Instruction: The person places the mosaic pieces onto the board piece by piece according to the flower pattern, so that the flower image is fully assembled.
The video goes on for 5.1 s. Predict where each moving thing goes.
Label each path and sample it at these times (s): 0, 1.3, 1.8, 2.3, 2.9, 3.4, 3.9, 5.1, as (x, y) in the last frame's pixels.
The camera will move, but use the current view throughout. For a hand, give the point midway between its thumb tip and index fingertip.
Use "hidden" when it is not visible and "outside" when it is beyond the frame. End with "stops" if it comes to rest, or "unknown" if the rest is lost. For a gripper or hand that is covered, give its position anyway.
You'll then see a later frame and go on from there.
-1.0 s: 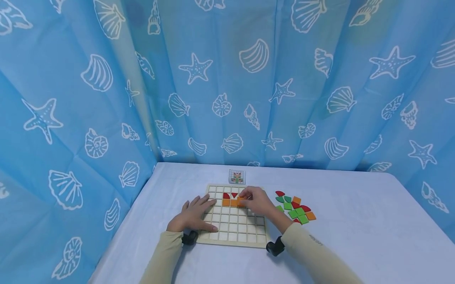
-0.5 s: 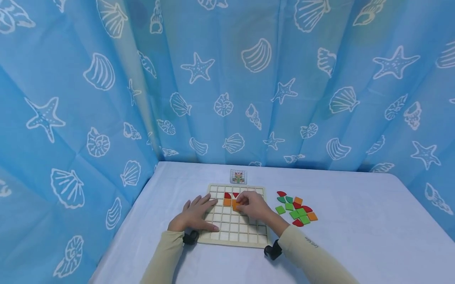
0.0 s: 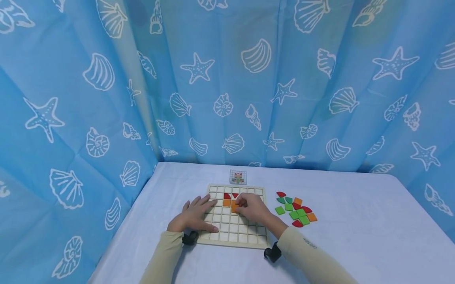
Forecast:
right hand: (238, 204) (239, 205) (249, 202) (261, 199) (278, 194) (290, 193) (289, 197) (287, 193)

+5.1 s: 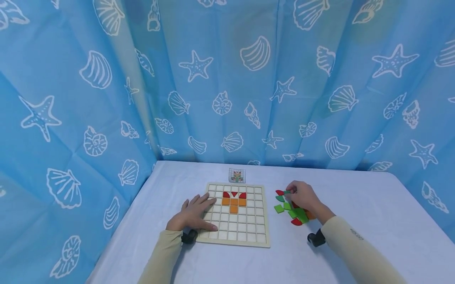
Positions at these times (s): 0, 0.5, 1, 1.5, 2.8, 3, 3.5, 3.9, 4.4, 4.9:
teal quarter-circle tile: (288, 192) (273, 190) (259, 193) (244, 195) (225, 207) stops
right hand: (286, 191) (273, 189) (259, 192) (246, 194) (229, 204) (229, 205) (228, 206) (228, 205) (235, 200) (249, 197)

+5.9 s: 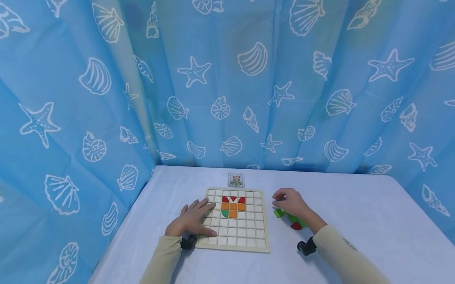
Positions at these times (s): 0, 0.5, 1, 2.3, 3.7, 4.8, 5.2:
teal quarter-circle tile: (279, 203) (279, 203) (279, 202) (267, 196) (242, 211) stops
right hand: (274, 198) (280, 199) (279, 200) (266, 194) (246, 206) (243, 211) (243, 211)

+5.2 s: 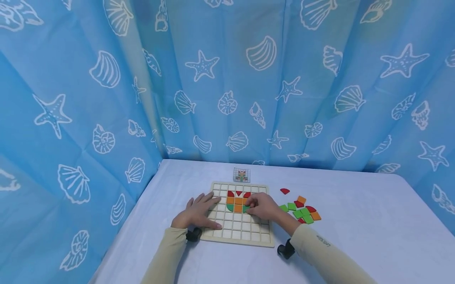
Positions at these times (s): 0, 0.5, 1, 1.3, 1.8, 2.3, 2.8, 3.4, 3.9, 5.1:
light green square tile: (284, 208) (284, 208) (284, 208) (284, 208) (284, 208) (284, 208) (284, 208) (283, 208) (282, 205) (252, 200)
right hand: (248, 206) (248, 205) (254, 199) (266, 194) (280, 194) (282, 197) (278, 204) (279, 205) (280, 204) (254, 199)

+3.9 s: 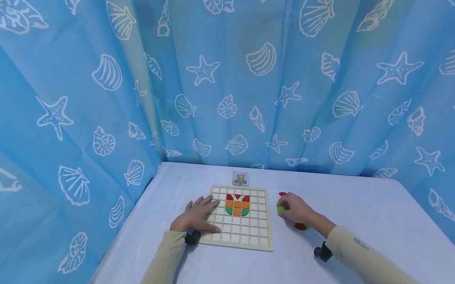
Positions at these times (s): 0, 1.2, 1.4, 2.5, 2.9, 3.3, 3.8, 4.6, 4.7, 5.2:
light green square tile: (281, 209) (251, 204) (247, 206) (236, 218) stops
right hand: (279, 208) (253, 202) (249, 203) (239, 214) (238, 216) (240, 219) (239, 219) (245, 214) (248, 212) (264, 208)

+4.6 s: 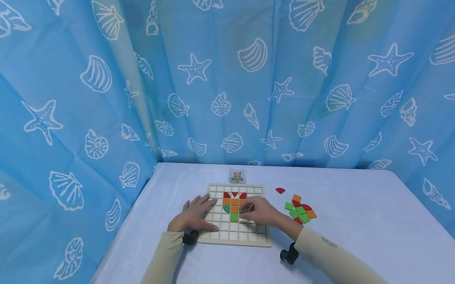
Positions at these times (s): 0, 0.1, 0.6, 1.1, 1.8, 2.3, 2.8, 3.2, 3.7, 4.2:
red quarter-circle tile: (306, 207) (306, 207) (306, 207) (306, 207) (306, 207) (306, 207) (306, 204) (307, 201) (292, 193) (273, 196)
right hand: (242, 211) (246, 209) (262, 205) (281, 197) (305, 202) (305, 205) (305, 204) (306, 201) (291, 193) (272, 193)

